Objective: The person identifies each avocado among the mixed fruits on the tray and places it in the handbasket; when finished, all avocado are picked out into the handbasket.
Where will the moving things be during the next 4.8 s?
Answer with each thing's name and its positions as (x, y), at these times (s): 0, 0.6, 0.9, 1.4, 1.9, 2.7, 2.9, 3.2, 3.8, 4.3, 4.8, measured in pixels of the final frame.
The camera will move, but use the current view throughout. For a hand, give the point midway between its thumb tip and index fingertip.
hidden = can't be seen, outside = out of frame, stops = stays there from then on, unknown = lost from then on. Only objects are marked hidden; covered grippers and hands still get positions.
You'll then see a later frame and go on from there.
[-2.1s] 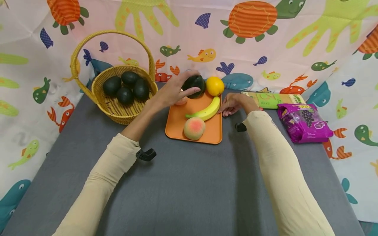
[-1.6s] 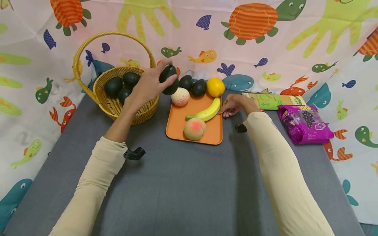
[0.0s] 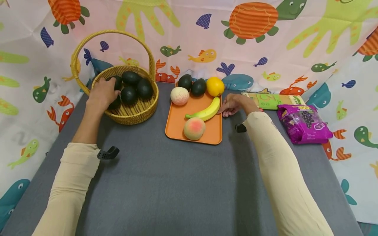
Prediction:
dark green avocado: (185, 83) (185, 83) (185, 83) (185, 83) (185, 83) (185, 83) (188, 83) (188, 83) (186, 76) (189, 67) (183, 70)
left hand: (120, 87) (122, 83) (132, 78) (155, 70) (184, 67) (195, 77) (194, 80) (194, 84) (193, 77) (195, 66) (190, 68)

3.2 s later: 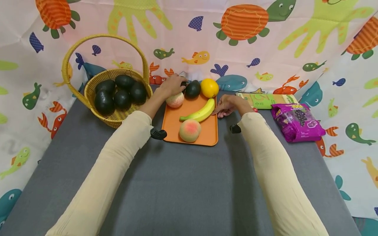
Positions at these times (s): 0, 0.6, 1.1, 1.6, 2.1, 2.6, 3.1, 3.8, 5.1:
dark green avocado: (182, 85) (180, 78) (182, 69) (176, 72) (139, 89) (117, 108) (118, 112) stops
left hand: (189, 85) (187, 79) (188, 67) (183, 71) (149, 86) (127, 106) (125, 112) (126, 107) (184, 80)

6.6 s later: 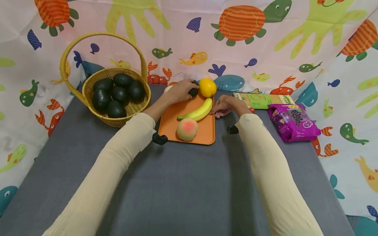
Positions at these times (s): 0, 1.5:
dark green avocado: (191, 88) (141, 88)
left hand: (197, 93) (149, 89)

